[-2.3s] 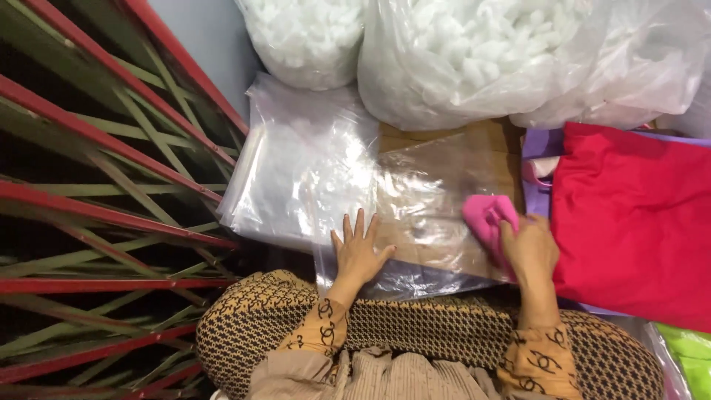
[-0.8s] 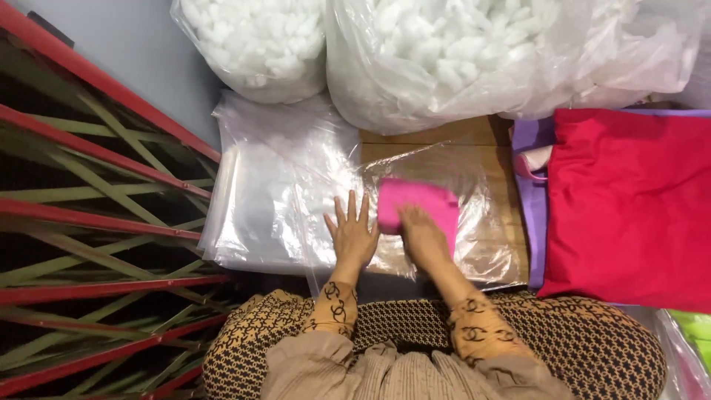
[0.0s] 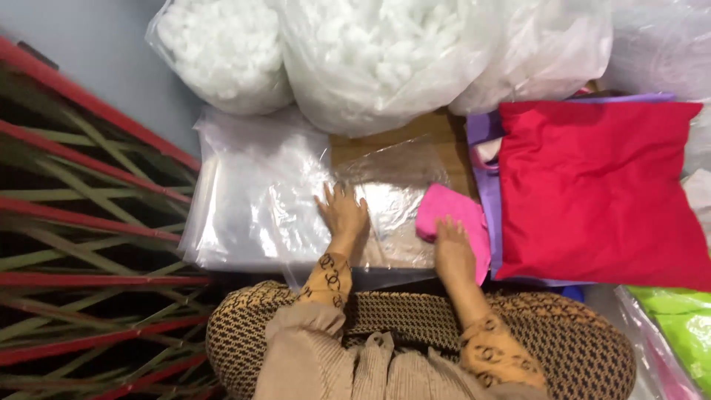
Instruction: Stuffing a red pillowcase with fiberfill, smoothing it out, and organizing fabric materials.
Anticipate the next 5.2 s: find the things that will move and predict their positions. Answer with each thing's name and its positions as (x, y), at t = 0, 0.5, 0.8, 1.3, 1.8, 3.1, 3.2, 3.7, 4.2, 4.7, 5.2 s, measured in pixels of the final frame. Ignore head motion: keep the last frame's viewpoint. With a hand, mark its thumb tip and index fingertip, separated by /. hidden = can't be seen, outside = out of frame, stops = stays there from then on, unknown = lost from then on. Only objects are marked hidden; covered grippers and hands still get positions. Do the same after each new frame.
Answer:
pink folded cloth: (453, 222) (452, 218) (445, 245) (532, 165) (463, 128) (382, 215) (419, 202) (446, 213) (298, 133) (274, 145) (274, 145)
clear plastic bag: (372, 211) (365, 201) (390, 203) (369, 173) (395, 222) (410, 220) (398, 224) (395, 226) (404, 218) (379, 208) (380, 216)
left hand: (365, 202)/(353, 191) (408, 162)/(402, 157) (407, 167)/(407, 161) (251, 140)/(258, 136) (291, 225)/(295, 226) (334, 239)/(312, 215) (335, 239)/(312, 216) (371, 235)/(356, 207) (355, 210)/(343, 193) (342, 187)/(330, 161) (377, 209)/(358, 189)
right hand: (444, 243)/(441, 220) (441, 237)/(438, 216) (448, 231)/(480, 184) (555, 171)/(572, 145) (433, 131)/(454, 110) (364, 233)/(355, 212) (398, 215)/(393, 198) (428, 234)/(420, 209) (301, 164)/(285, 144) (372, 182)/(385, 158) (399, 199)/(406, 178)

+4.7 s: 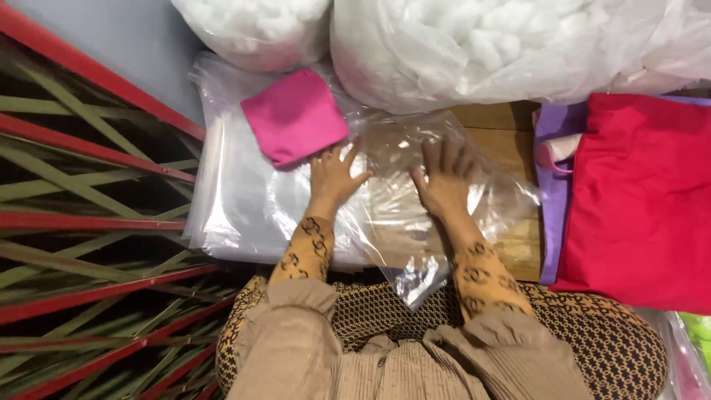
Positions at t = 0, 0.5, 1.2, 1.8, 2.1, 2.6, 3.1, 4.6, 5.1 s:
clear plastic bag: (411, 200) (411, 209) (407, 209) (407, 209) (407, 209) (407, 209) (407, 209) (417, 206) (402, 213)
red pillow: (644, 200) (644, 200) (639, 196) (622, 202) (598, 195) (602, 196) (556, 187) (615, 196) (621, 201)
left hand: (374, 175)/(360, 142) (418, 208)/(394, 180) (603, 227)/(568, 189) (649, 209)/(626, 191) (596, 224)/(554, 204) (629, 213)/(639, 189) (499, 202)/(499, 187) (541, 254)/(535, 222) (627, 223)/(625, 200)
right hand: (411, 173)/(427, 144) (439, 194)/(447, 169) (660, 231)/(662, 210) outside (681, 210)/outside (638, 223)/(659, 190) (581, 215)/(582, 186) (692, 200)/(672, 191) (683, 237)/outside

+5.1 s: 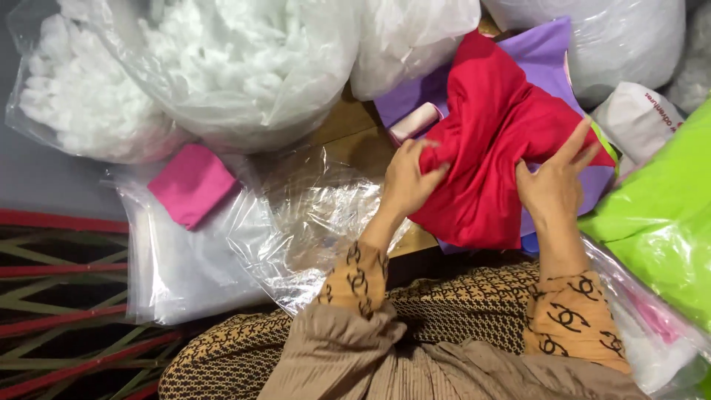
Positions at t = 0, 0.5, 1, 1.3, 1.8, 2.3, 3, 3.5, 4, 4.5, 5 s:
clear plastic bag: (317, 228) (317, 228) (317, 228) (317, 228) (317, 228) (320, 228) (308, 232) (219, 224) (238, 216) (250, 203) (259, 209)
red pillow: (498, 144) (466, 136) (436, 170) (438, 170) (425, 163) (370, 194) (343, 185) (279, 179) (326, 154) (380, 172) (383, 190)
left hand: (449, 166)/(442, 148) (502, 260)/(505, 239) (376, 228)/(365, 201) (376, 207)/(374, 191) (349, 200)/(332, 173) (256, 200)/(246, 190) (256, 221)/(247, 219) (168, 227)/(146, 203) (240, 219)/(211, 204) (325, 246)/(323, 234) (303, 235)/(309, 238)
right hand: (521, 158)/(587, 121) (480, 164)/(480, 141) (443, 188)/(428, 189) (434, 198)/(424, 193) (441, 174)/(414, 144) (382, 201)/(352, 186) (324, 184)/(327, 173) (293, 185)/(280, 171) (343, 153)/(336, 133) (388, 186)/(357, 149) (414, 188)/(382, 174)

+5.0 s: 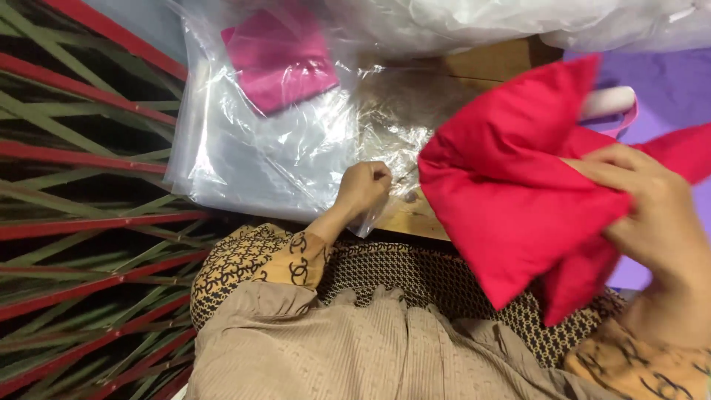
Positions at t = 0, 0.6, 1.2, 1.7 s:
clear plastic bag: (339, 122) (326, 103) (310, 114) (308, 110)
red pillow: (539, 183) (487, 234) (496, 172) (491, 166)
left hand: (388, 179)/(394, 186) (363, 182)/(385, 151) (378, 200)/(399, 156) (392, 223)/(409, 159)
right hand: (586, 200)/(555, 166) (500, 228)/(469, 221) (470, 181)/(461, 132) (431, 191)/(420, 167)

